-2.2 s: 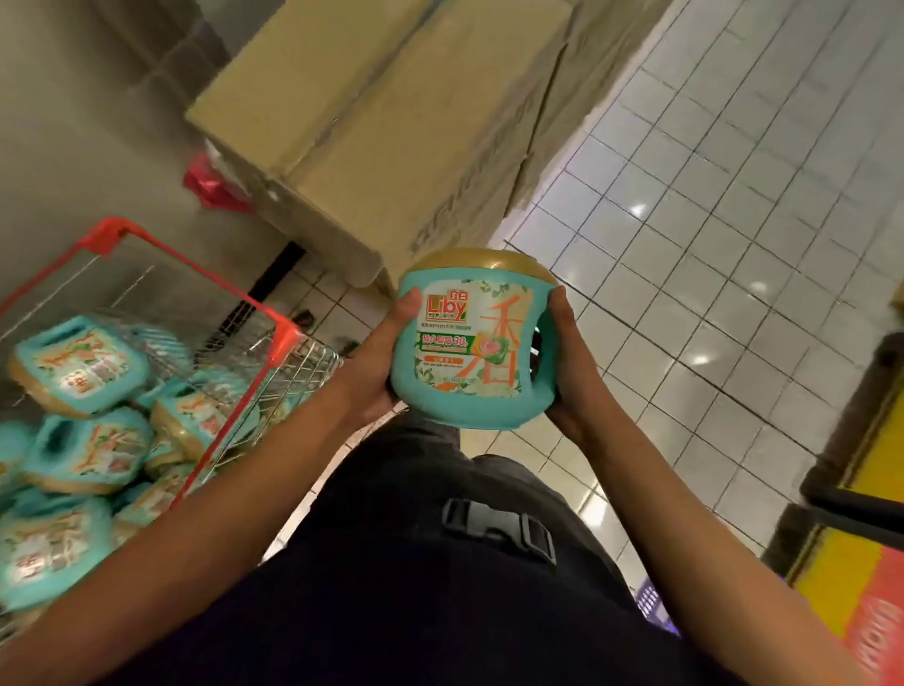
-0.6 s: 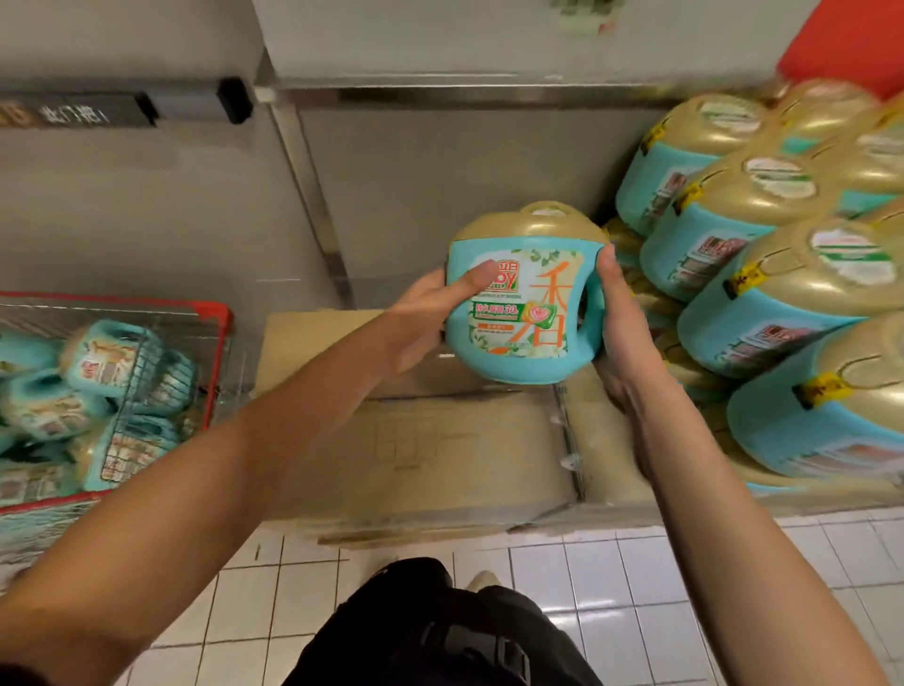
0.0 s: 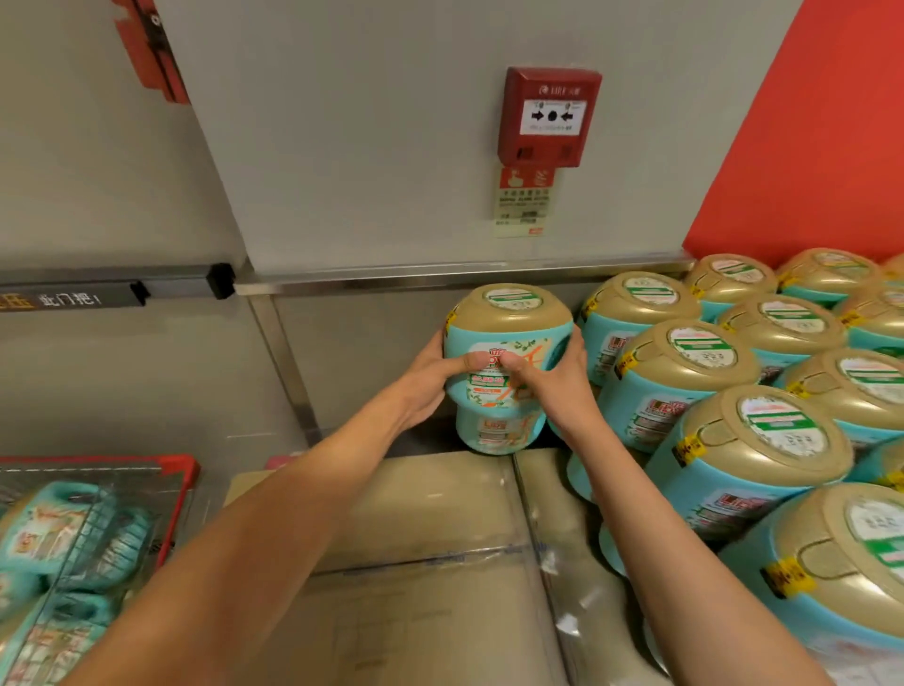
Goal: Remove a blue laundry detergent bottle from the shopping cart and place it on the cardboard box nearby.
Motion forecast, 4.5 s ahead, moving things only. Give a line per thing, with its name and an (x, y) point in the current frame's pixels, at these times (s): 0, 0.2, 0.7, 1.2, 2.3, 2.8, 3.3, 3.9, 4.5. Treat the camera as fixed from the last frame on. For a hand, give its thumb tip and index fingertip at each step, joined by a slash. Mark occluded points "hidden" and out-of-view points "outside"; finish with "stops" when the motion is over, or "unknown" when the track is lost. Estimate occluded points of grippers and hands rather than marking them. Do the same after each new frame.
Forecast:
blue detergent bottle with gold lid: (507, 347) (512, 343) (519, 335) (520, 335) (521, 335) (521, 335) (521, 335) hidden hidden
left hand: (497, 365)/(478, 330) (496, 372)/(480, 327) (500, 354)/(476, 321) (510, 410)/(480, 373) (504, 420)/(463, 380) (455, 459)/(434, 442) outside/(191, 670) outside outside
right hand: (496, 356)/(549, 318) (502, 358)/(562, 314) (519, 352)/(581, 324) (486, 379)/(574, 337) (504, 405)/(562, 371) (501, 464)/(519, 439) (323, 585)/(319, 566) outside outside

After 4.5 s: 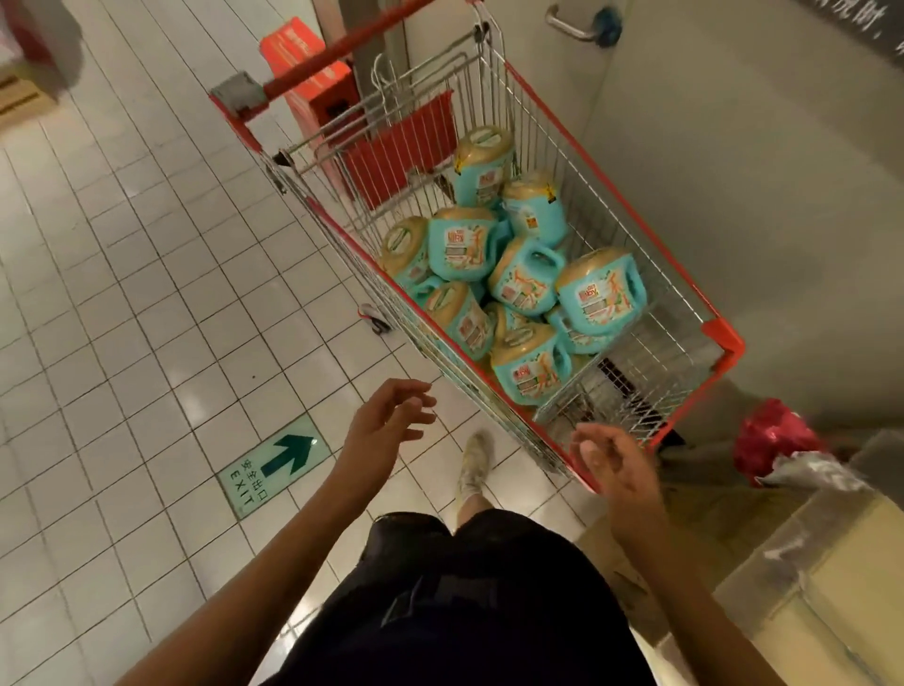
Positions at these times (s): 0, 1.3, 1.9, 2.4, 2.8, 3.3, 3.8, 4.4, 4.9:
blue detergent bottle with gold lid: (463, 243) (463, 243) (463, 237) (454, 221) (473, 218) (547, 292) (601, 601) outside outside
left hand: (408, 402)/(426, 391) (446, 211)/(449, 214) (451, 242)/(430, 229) (450, 209)/(426, 207) (466, 176)/(463, 205) (563, 217)/(567, 260) (686, 524)/(656, 568) outside outside
right hand: (582, 443)/(575, 429) (502, 231)/(501, 231) (489, 209)/(494, 225) (497, 193)/(500, 217) (526, 194)/(521, 215) (630, 295)/(584, 291) outside/(646, 653) outside outside

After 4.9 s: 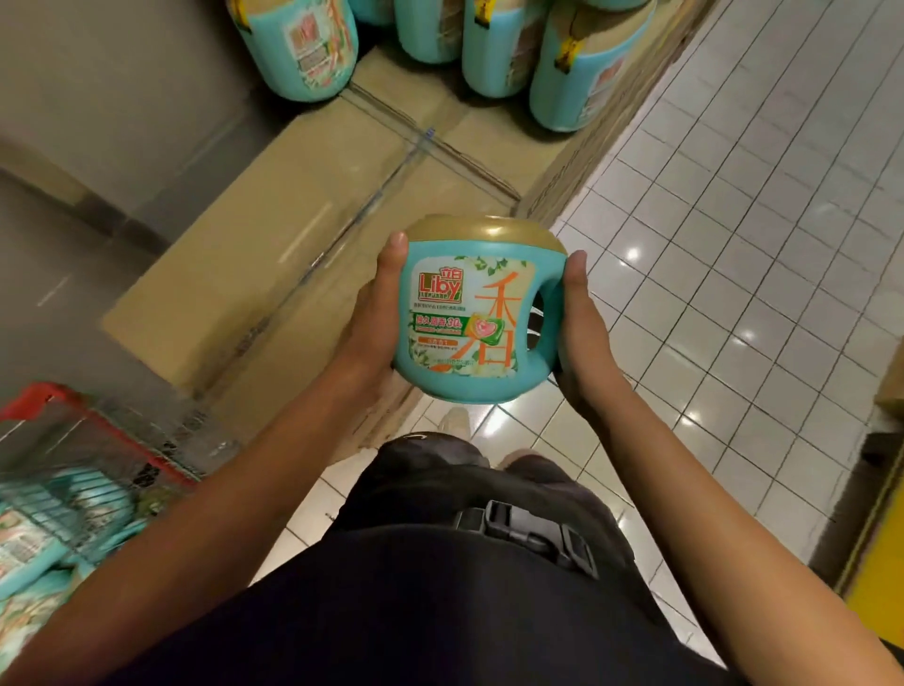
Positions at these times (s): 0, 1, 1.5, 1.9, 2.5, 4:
blue detergent bottle with gold lid: (480, 308) (415, 93) (378, 73) (359, 47) (365, 63) (365, 63)
left hand: (400, 234)/(454, 270) (405, 83)/(368, 114) (373, 83)/(329, 95) (347, 60)/(305, 51) (330, 124)/(309, 135) outside
right hand: (577, 256)/(510, 283) (470, 27)/(439, 36) (427, 21)/(403, 52) (411, 31)/(397, 43) (415, 121)/(408, 132) (104, 605)/(127, 629)

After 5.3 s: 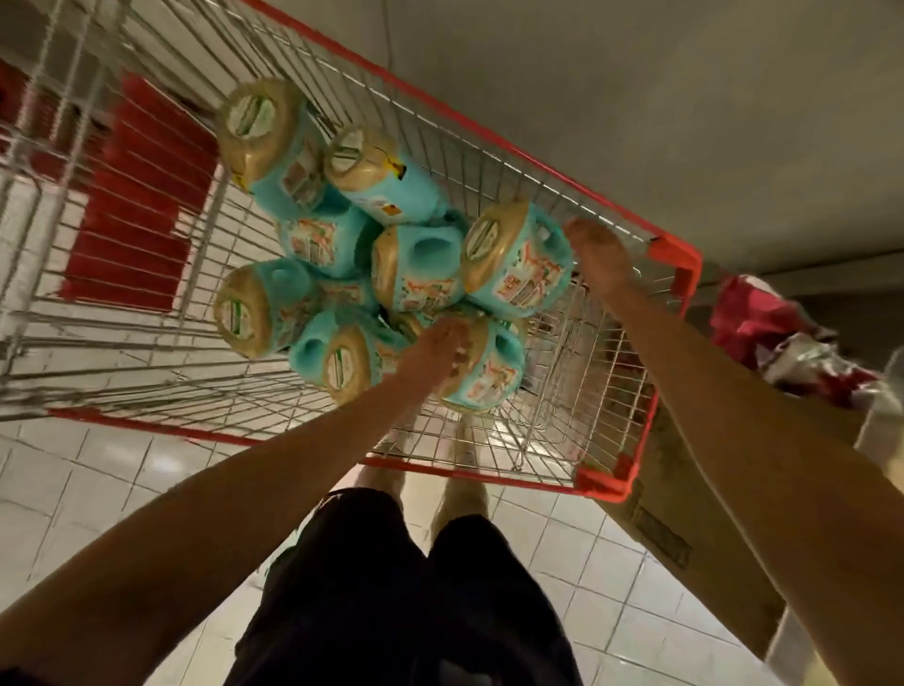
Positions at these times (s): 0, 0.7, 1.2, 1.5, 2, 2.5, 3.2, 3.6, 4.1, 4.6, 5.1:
blue detergent bottle with gold lid: (517, 259) (509, 270) (508, 355) (573, 422) (649, 489) (672, 642) outside outside outside outside outside
left hand: (465, 330)/(473, 341) (460, 262)/(502, 280) (434, 291)/(475, 327) (508, 333)/(531, 359) (664, 363)/(650, 408) (730, 512)/(711, 589) outside outside outside outside outside
right hand: (571, 231)/(556, 245) (526, 208)/(518, 235) (573, 279)/(524, 305) (682, 342)/(594, 370) (808, 487)/(681, 456) outside/(704, 626) outside outside outside outside outside

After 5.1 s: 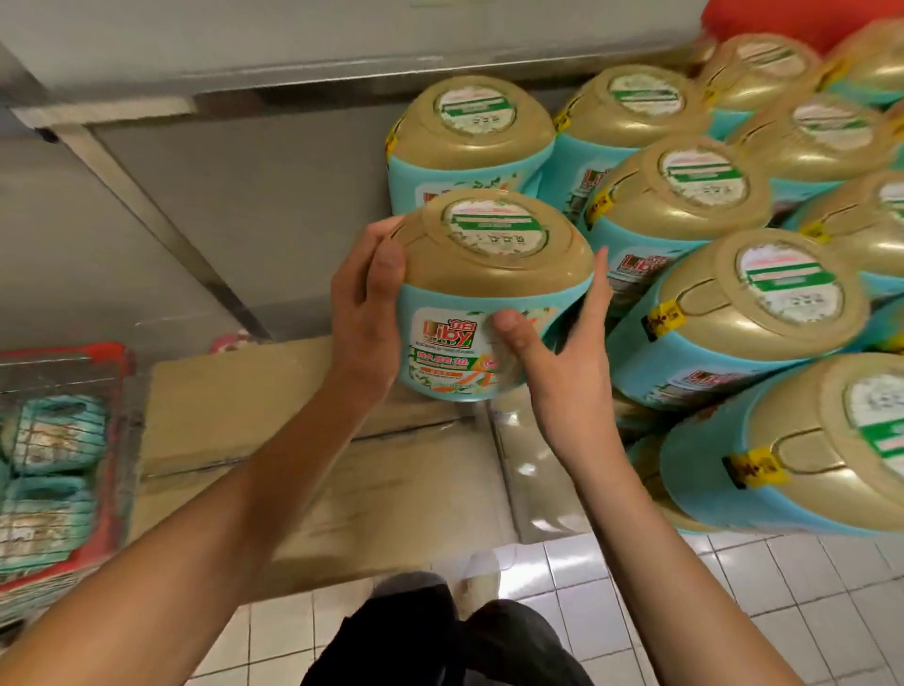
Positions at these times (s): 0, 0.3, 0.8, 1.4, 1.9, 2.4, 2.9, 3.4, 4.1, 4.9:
blue detergent bottle with gold lid: (490, 294) (497, 268) (493, 246) stops
left hand: (398, 228)/(421, 230) (426, 234)/(433, 225) (421, 230)/(417, 216) (147, 492)/(210, 465) outside outside outside outside outside outside
right hand: (504, 310)/(601, 247) (494, 312)/(575, 265) (486, 330)/(544, 283) (341, 462)/(339, 434) (35, 655)/(31, 649) outside outside outside outside outside

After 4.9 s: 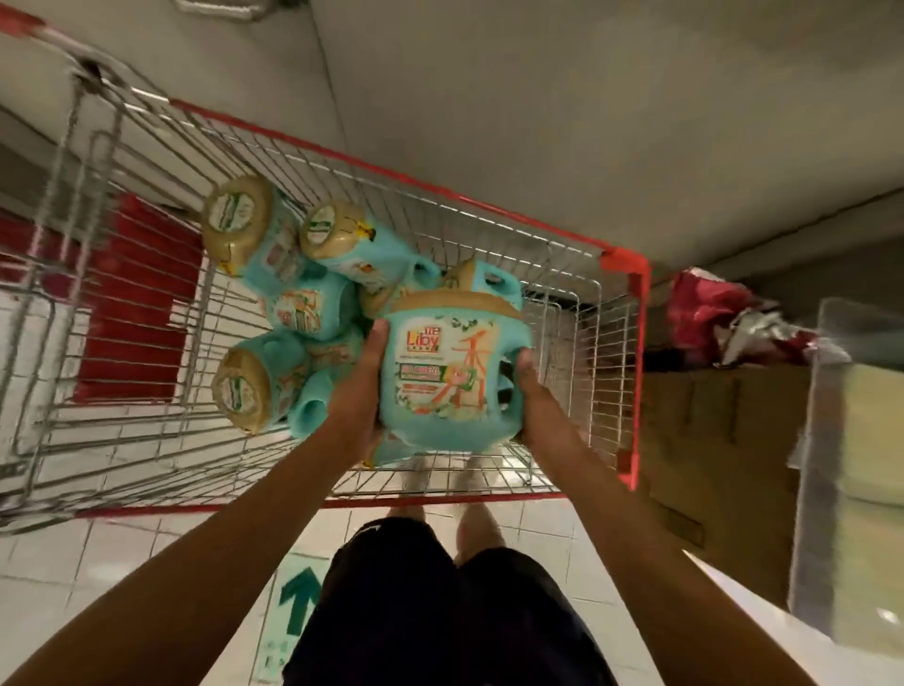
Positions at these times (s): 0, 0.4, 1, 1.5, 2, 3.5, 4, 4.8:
blue detergent bottle with gold lid: (452, 371) (642, 483) outside outside outside outside outside hidden
left hand: (386, 320)/(424, 335) (659, 424)/(655, 435) outside outside outside outside outside outside
right hand: (525, 350)/(481, 360) (802, 540)/(735, 496) outside outside outside outside outside (609, 545)/(596, 568)

